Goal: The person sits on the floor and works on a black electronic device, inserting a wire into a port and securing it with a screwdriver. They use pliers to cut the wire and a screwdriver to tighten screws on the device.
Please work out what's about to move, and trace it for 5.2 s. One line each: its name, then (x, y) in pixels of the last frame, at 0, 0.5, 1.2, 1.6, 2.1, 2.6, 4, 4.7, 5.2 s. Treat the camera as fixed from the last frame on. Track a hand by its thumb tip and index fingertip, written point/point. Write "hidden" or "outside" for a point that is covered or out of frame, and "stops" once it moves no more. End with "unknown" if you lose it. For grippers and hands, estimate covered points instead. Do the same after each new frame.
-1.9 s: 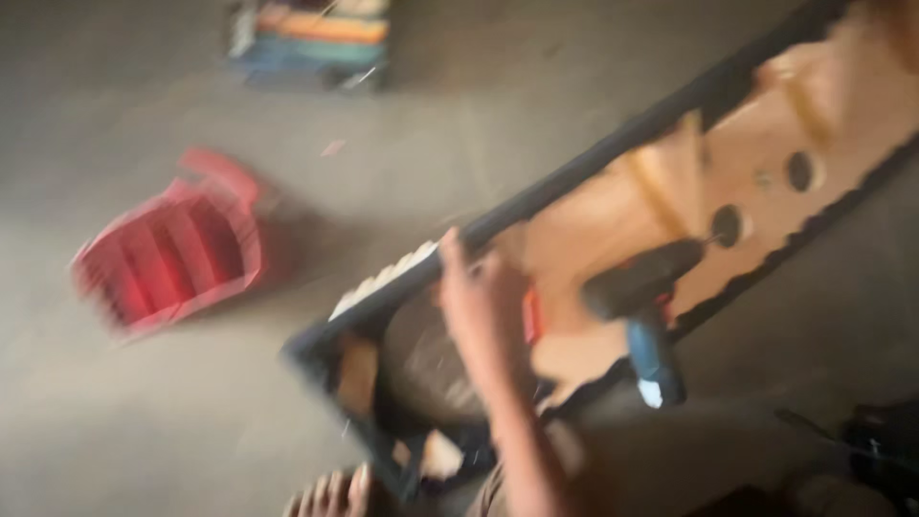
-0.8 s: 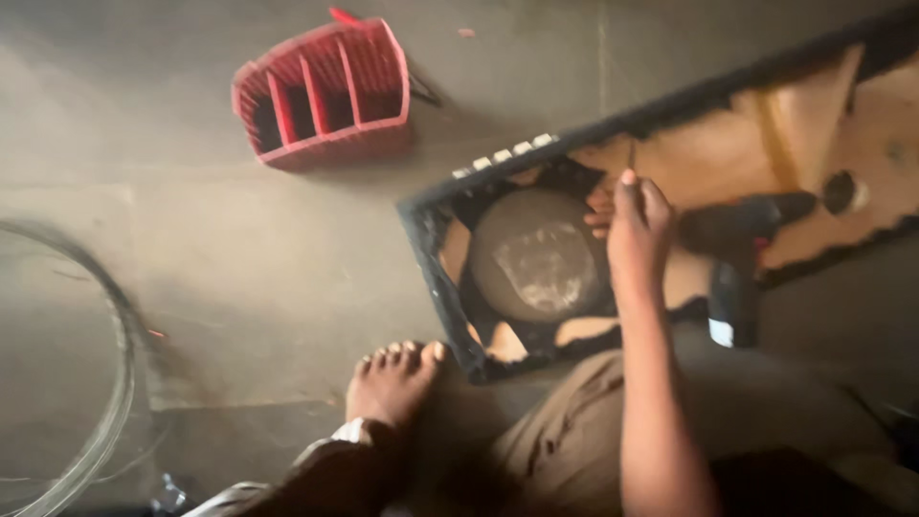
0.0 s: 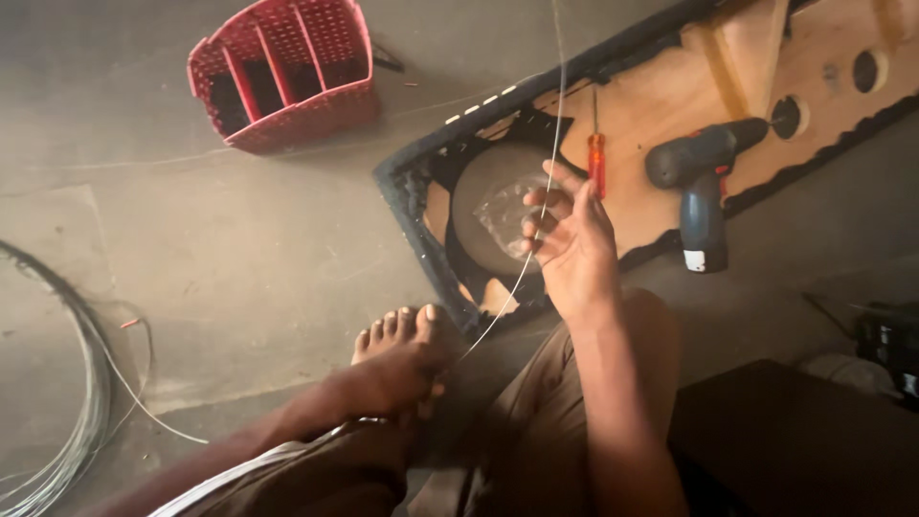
thin silver wire: (534, 251) (489, 241) (490, 233) (471, 192) (468, 164) (467, 157) (465, 162) (490, 151) (492, 150)
black-edged wooden speaker panel: (661, 144) (661, 144) (661, 144) (661, 144) (637, 162) (633, 179) stops
left hand: (439, 385)/(433, 314) (328, 370)/(336, 367) (447, 314)/(471, 286) (409, 272)/(433, 251) (412, 205)/(399, 210) (417, 195)/(396, 202) (424, 177)/(417, 148) stops
right hand: (593, 195)/(549, 178) (537, 175)/(540, 169) (530, 179)/(527, 174) (534, 149)/(534, 144) (531, 130)/(532, 124) (527, 131)/(531, 132) stops

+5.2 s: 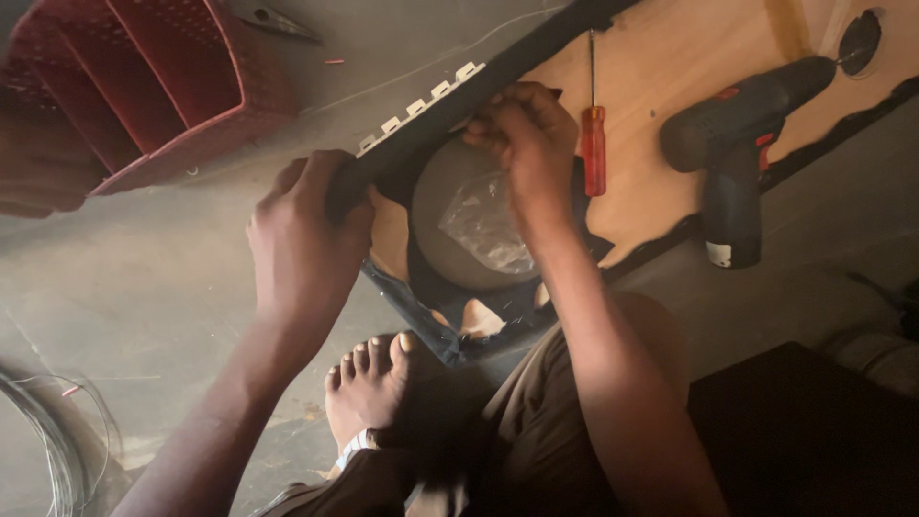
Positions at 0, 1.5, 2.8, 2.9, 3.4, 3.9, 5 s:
thin silver wire: (457, 128) (455, 127) (435, 144) hidden hidden hidden hidden
left hand: (359, 196)/(349, 162) (357, 174)/(338, 158) (364, 179)/(338, 163) stops
right hand: (502, 103)/(495, 96) (497, 102)/(493, 91) (485, 131)/(502, 115) (483, 128)/(501, 103) (477, 129)/(481, 109) (475, 128)/(476, 115) (471, 124)/(470, 114)

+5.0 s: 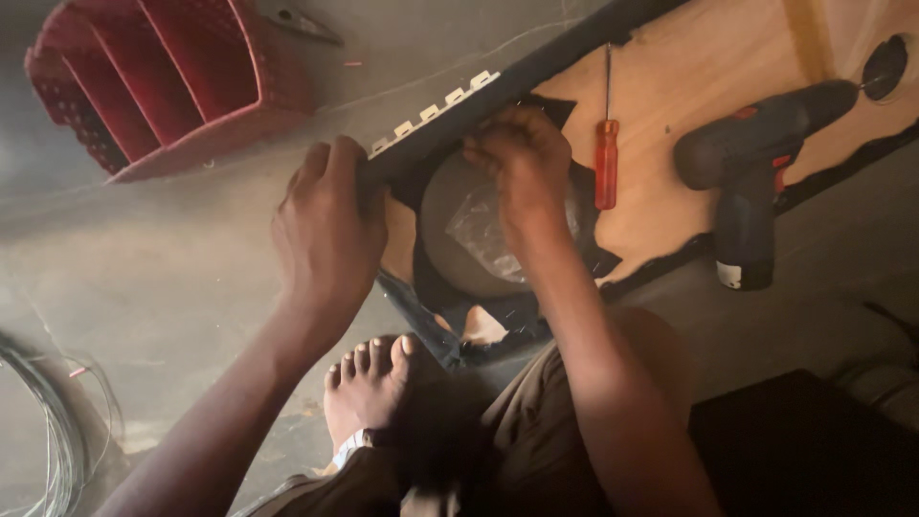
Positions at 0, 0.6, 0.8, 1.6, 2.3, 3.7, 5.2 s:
black-edged wooden speaker panel: (648, 151) (649, 148) (647, 148) (649, 141) (648, 141) (647, 147) (663, 139)
left hand: (381, 186)/(361, 166) (377, 189)/(360, 167) (374, 189)/(360, 166) (380, 186)/(359, 166) (379, 187)/(357, 162) (374, 193)/(356, 171) (380, 268)/(385, 260)
right hand: (487, 132)/(486, 121) (489, 128)/(481, 126) (486, 128)/(481, 124) (494, 132)/(488, 125) (456, 169)/(446, 160) (405, 195)/(414, 209) (419, 254)/(414, 270)

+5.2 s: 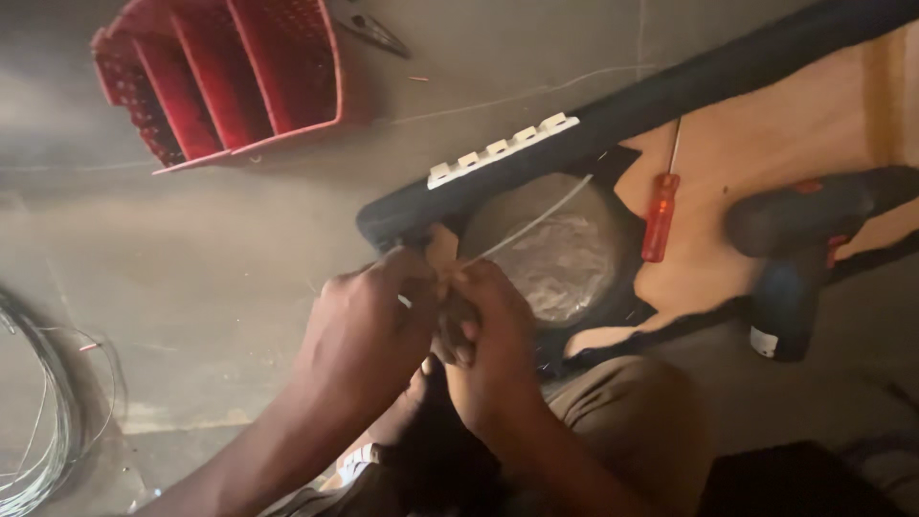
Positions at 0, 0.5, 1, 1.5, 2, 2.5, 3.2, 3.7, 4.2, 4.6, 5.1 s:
thin silver wire: (524, 230) (531, 269) (410, 203) (296, 152) (211, 129) (455, 179) (512, 233) (513, 246) stops
red-handled pliers: (362, 26) (362, 26) (362, 26) (362, 26) (611, 439) (432, 282) (468, 279) (458, 284) (446, 286) stops
left hand: (429, 290)/(432, 281) (411, 328)/(419, 319) (292, 296)/(297, 296) (211, 264)/(232, 262) (141, 291)/(191, 271) (351, 258)/(353, 258) (412, 292)/(410, 284) (425, 294)/(421, 283) (410, 291)/(411, 290) (413, 293)/(411, 290) (412, 313)/(409, 302)
right hand: (464, 277)/(457, 293) (461, 320)/(457, 313) (456, 46)/(460, 23) outside (679, 489)/(586, 231) (421, 337)/(405, 277) (456, 336)/(443, 286) (460, 322)/(453, 294) (442, 337)/(442, 320) (441, 335)/(445, 315) (440, 333)/(440, 309)

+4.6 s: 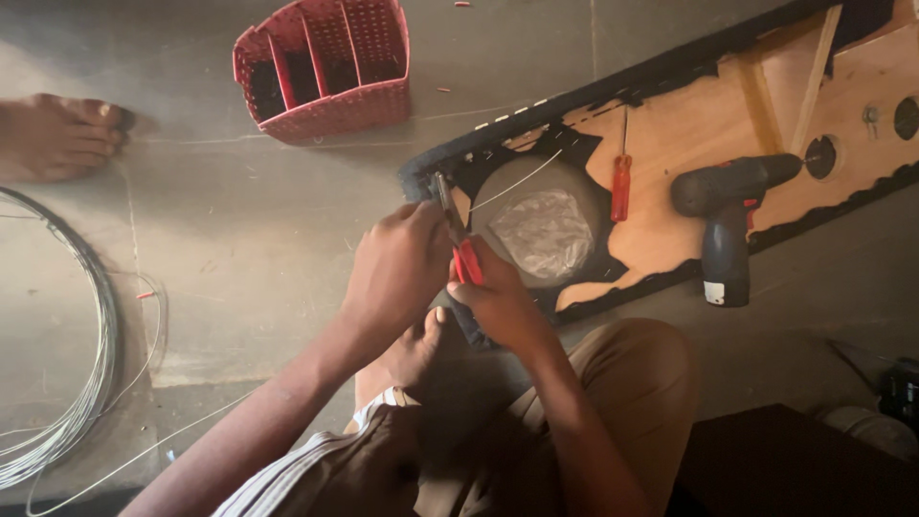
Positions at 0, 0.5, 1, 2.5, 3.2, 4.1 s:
thin silver wire: (514, 184) (512, 187) (505, 186) hidden (499, 221) (518, 212)
red-handled pliers: (461, 241) (460, 242) (450, 248) (399, 309) (631, 271) (631, 271)
left hand: (439, 226)/(436, 228) (436, 248)/(434, 237) (422, 235)/(431, 229) (383, 247)/(400, 241) (483, 225)/(472, 219) (502, 208)/(493, 204)
right hand: (454, 287)/(457, 270) (453, 287)/(452, 268) (434, 286)/(444, 272) (409, 330)/(409, 314) (549, 223)/(548, 218) (558, 222)/(550, 217)

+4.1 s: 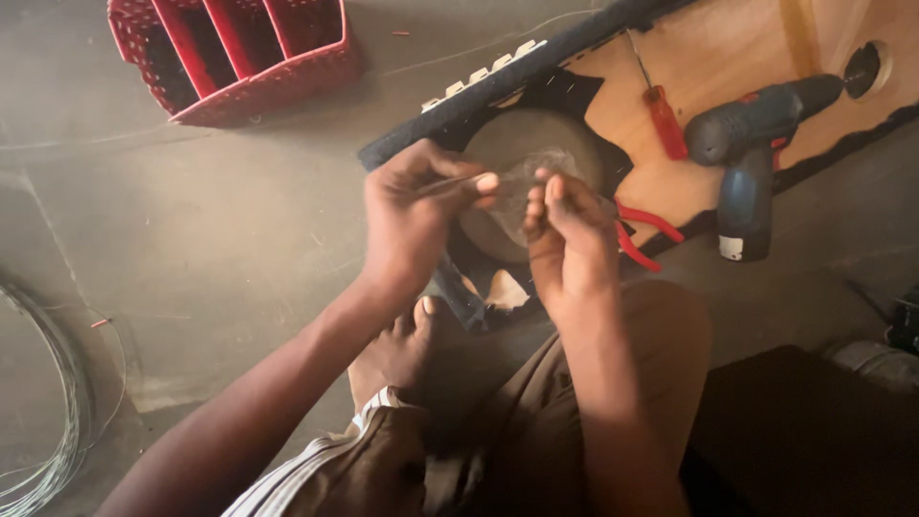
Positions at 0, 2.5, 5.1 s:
black-edged wooden speaker panel: (675, 129) (684, 173) (671, 177)
left hand: (486, 180)/(475, 176) (379, 161)/(368, 130) (469, 79)/(487, 70)
right hand: (553, 189)/(543, 181) (605, 92)/(601, 93) (583, 72)/(565, 71)

